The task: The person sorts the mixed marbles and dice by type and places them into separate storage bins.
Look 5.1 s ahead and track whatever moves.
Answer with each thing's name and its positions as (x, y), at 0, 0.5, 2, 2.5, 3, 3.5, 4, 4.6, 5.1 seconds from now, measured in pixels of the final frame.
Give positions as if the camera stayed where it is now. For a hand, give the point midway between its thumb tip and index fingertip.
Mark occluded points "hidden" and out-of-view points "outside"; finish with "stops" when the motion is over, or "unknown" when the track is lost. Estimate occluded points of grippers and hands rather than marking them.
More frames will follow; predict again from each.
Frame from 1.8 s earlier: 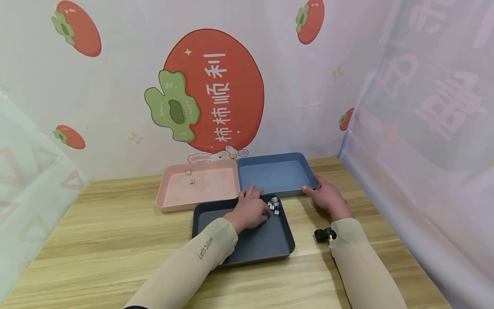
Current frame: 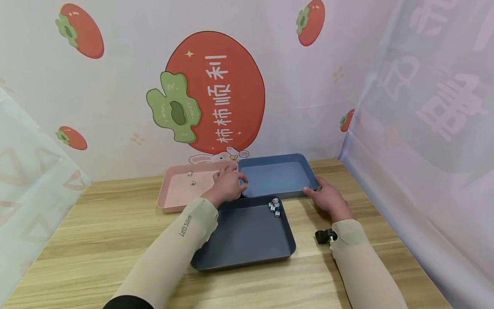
green glass marble: (268, 178) (293, 172) stops
blue glass marble: hidden hidden hidden hidden hidden hidden (260, 209) (240, 202) (231, 201)
left hand: (247, 186) (247, 186) (277, 212) (278, 210) (279, 212) (278, 211) (259, 211) (240, 204) (228, 202)

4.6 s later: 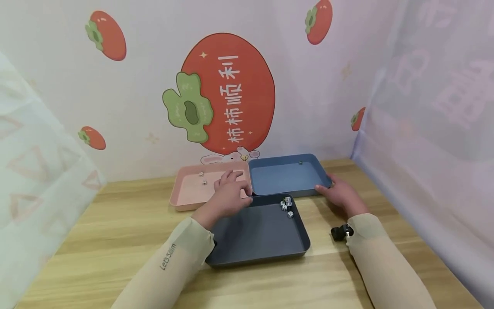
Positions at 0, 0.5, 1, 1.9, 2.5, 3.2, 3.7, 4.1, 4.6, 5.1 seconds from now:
blue glass marble: (252, 197) (242, 194) (210, 184) (207, 181) (251, 180) hidden hidden (255, 167) stops
left hand: (251, 199) (240, 198) (207, 188) (203, 186) (249, 184) (260, 182) (281, 198) (291, 212) (287, 216) (286, 223)

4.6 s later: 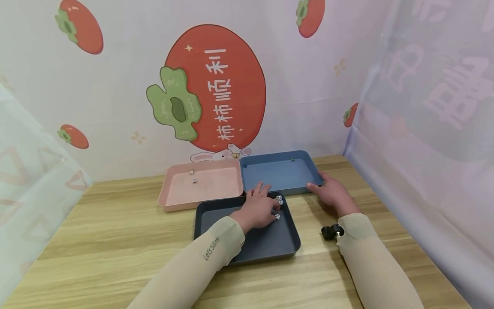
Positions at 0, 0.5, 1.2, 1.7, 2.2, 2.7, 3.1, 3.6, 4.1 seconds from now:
white die: (277, 216) (275, 219) (263, 204) (210, 181) (181, 177) (173, 181) (173, 187) stops
left hand: (278, 216) (277, 223) (264, 205) (210, 183) (180, 180) (173, 184) (168, 175) (169, 176) (208, 170)

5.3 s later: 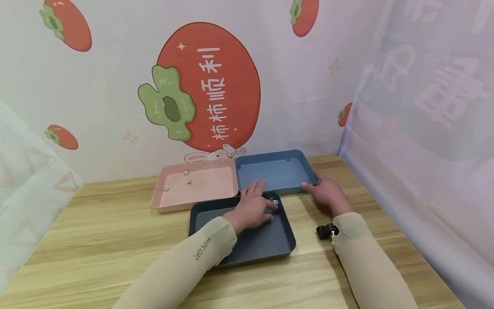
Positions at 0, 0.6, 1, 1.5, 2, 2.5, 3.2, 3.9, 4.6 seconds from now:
dark glass marble: hidden (277, 218) (276, 219) (268, 205) (251, 182) (243, 184) hidden hidden (240, 178)
left hand: (276, 213) (277, 218) (277, 221) (268, 207) (251, 184) (244, 184) (242, 182) (248, 181) (268, 202)

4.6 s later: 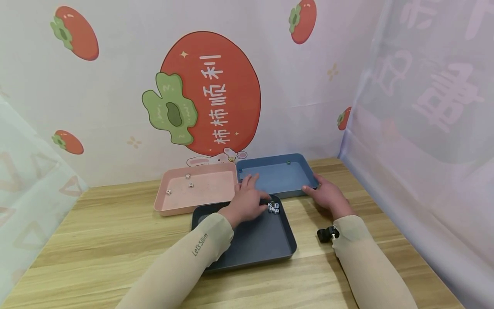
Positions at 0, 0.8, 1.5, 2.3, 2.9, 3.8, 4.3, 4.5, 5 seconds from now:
white die: (271, 210) (269, 213) (262, 218) (259, 208) (216, 186) (176, 191) (177, 198) stops
left hand: (269, 205) (269, 213) (265, 219) (260, 211) (217, 189) (175, 192) (174, 193) (178, 193) (226, 179)

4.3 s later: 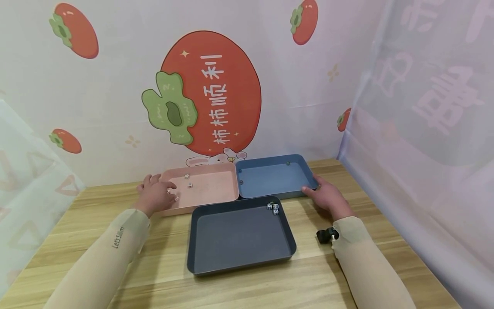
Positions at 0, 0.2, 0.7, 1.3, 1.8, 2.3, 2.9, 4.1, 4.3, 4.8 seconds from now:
dark gray tray: (241, 234) (241, 234) (241, 234) (263, 234) (257, 236) stops
white die: hidden hidden hidden (280, 205) (280, 205) (280, 205) (280, 205) (272, 212) stops
left hand: (173, 194) (177, 193) (226, 180) (266, 195) (289, 205) (286, 210) (267, 211) (273, 211) (273, 214) (271, 216)

